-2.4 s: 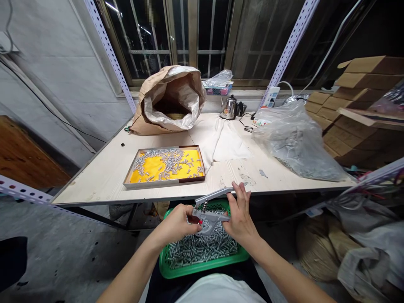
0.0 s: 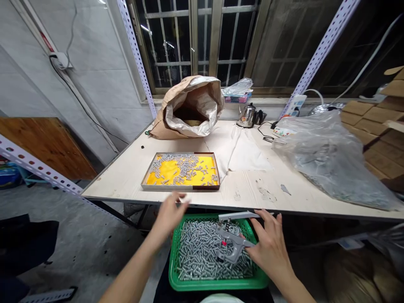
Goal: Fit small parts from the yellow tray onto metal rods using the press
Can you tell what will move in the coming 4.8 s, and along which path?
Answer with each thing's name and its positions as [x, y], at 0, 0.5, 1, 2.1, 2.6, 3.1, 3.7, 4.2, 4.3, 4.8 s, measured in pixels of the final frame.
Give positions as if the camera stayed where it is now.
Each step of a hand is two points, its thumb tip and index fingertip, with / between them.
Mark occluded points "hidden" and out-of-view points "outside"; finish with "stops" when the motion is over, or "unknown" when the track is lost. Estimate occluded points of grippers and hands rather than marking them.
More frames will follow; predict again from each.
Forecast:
grey metal hand press pliers: [235, 238] [235, 235] hidden [221, 228] [237, 226] [227, 234] [227, 237] [234, 239] [233, 236] [226, 225]
small silver metal part: hidden hidden [188, 194] [211, 239] hidden hidden hidden hidden hidden hidden

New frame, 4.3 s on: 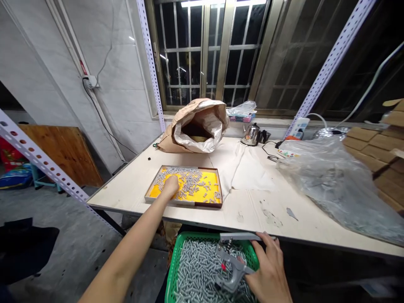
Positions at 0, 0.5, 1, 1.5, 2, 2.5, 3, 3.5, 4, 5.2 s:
grey metal hand press pliers: [235, 262] [228, 249] [226, 260] [226, 259] [224, 256] [220, 238] [221, 237] [235, 244] [235, 237] [228, 249]
small silver metal part: hidden [212, 253] [215, 271] [214, 271] [211, 269] [211, 251] [207, 246] hidden hidden hidden
small silver metal part: hidden hidden hidden hidden hidden hidden hidden hidden [196, 204] [217, 260]
left hand: [183, 177]/[181, 178] [215, 252]/[211, 256] [218, 275]/[211, 279] [219, 277]/[212, 279] [215, 274]/[210, 274] [206, 238]/[211, 255] [208, 248]/[203, 255] [179, 184]/[183, 183] [197, 205]/[199, 202] [223, 272]/[220, 267]
right hand: [243, 254]/[249, 240] [240, 247]/[245, 231] [239, 259]/[243, 239] [233, 251]/[241, 238] [232, 249]/[240, 235] [236, 237]/[237, 235] [238, 233]/[236, 218] [252, 243]/[251, 226] [251, 238]/[251, 221] [243, 249]/[243, 228]

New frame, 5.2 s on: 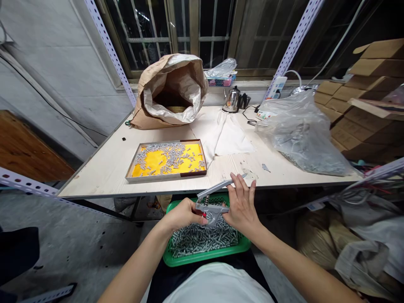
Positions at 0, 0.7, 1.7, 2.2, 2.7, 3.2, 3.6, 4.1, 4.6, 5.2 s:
grey metal hand press pliers: [213, 206] [217, 208] [214, 202] [210, 206] [217, 213] [226, 213] [224, 213] [216, 200] [213, 204] [212, 195]
left hand: [210, 225]/[207, 222] [214, 226]/[211, 228] [207, 210]/[207, 216] [202, 219]/[200, 219] [200, 222]/[195, 229] [162, 156]/[165, 155] [165, 154]/[165, 155] [206, 209]/[203, 209] [206, 218]/[204, 218] [194, 195]/[198, 201]
right hand: [226, 203]/[225, 187] [230, 208]/[228, 187] [226, 195]/[227, 191] [227, 203]/[223, 186] [233, 213]/[230, 189] [242, 213]/[237, 191] [240, 212]/[235, 191] [232, 201]/[227, 181] [229, 205]/[224, 184] [222, 195]/[224, 194]

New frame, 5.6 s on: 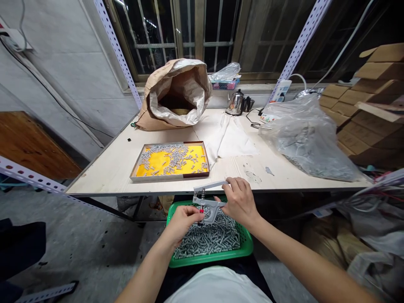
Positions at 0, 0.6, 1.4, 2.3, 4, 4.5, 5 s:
grey metal hand press pliers: [210, 203] [226, 218] [220, 204] [218, 208] [230, 210] [230, 211] [230, 214]
small silver metal part: hidden hidden [198, 202] [208, 219] hidden hidden hidden
left hand: [207, 216]/[204, 220] [187, 197]/[187, 195] [198, 198]/[195, 197] [206, 219]/[203, 196] [177, 180]/[178, 177] [164, 154]/[161, 151] [168, 151]/[167, 150]
right hand: [221, 195]/[224, 189] [239, 214]/[238, 200] [234, 201]/[233, 186] [234, 209]/[231, 189] [239, 208]/[243, 195] [237, 208]/[241, 196] [235, 210]/[240, 197]

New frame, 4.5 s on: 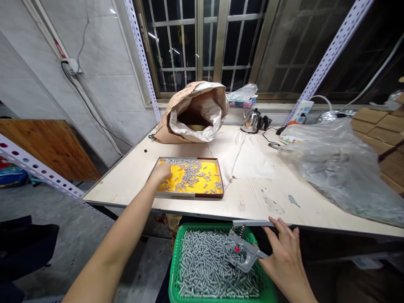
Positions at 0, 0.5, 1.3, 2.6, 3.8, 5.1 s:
grey metal hand press pliers: [247, 245] [247, 248] [240, 236] [234, 238] [231, 245] [233, 247]
small silver metal part: hidden hidden hidden [221, 248] [222, 257] [223, 262]
left hand: [177, 168]/[175, 164] [182, 165]/[181, 164] [187, 166]/[186, 162] [226, 254]/[220, 215] [224, 267]/[232, 227] [225, 269]/[221, 229]
right hand: [256, 242]/[261, 228] [254, 245]/[259, 229] [249, 232]/[253, 217] [253, 242]/[247, 217] [250, 253]/[245, 220] [247, 245]/[249, 227]

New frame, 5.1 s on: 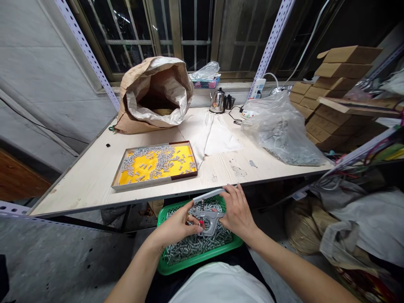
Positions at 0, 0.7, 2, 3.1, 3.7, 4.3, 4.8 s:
grey metal hand press pliers: [208, 213] [210, 212] [211, 206] [214, 222] [213, 214] [212, 206] [211, 206]
small silver metal part: hidden hidden hidden hidden hidden [174, 185] [198, 215]
left hand: [202, 230]/[198, 202] [204, 225]/[202, 228] [192, 204]/[197, 210] [186, 223]/[184, 236] [155, 151]/[152, 151] [177, 183]/[175, 182] [200, 215]/[196, 218]
right hand: [219, 207]/[219, 193] [221, 208]/[221, 198] [222, 203]/[222, 202] [230, 223]/[224, 201] unknown

